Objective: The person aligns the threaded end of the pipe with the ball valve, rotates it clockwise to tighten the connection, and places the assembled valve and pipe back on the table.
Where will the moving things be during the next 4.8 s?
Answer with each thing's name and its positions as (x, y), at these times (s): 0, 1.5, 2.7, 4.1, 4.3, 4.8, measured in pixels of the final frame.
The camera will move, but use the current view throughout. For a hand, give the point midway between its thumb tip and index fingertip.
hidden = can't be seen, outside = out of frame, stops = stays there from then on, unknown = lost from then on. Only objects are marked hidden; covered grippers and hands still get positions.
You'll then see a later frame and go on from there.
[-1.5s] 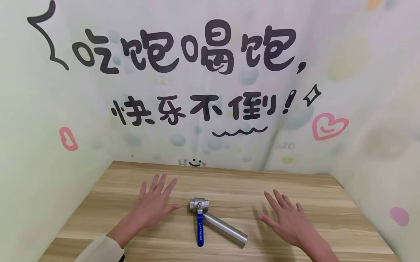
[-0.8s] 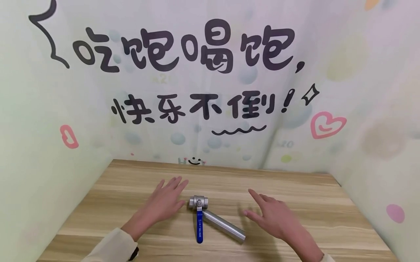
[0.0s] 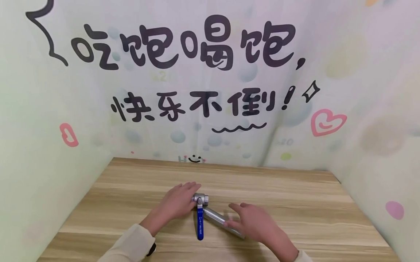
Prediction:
ball valve with blue handle: (200, 207) (200, 206) (197, 189) (192, 191) stops
silver threaded metal pipe: (222, 221) (222, 220) (238, 188) (226, 187) stops
left hand: (197, 193) (199, 198) (198, 182) (192, 183) stops
right hand: (226, 214) (225, 226) (245, 186) (234, 184) (232, 186) (231, 189)

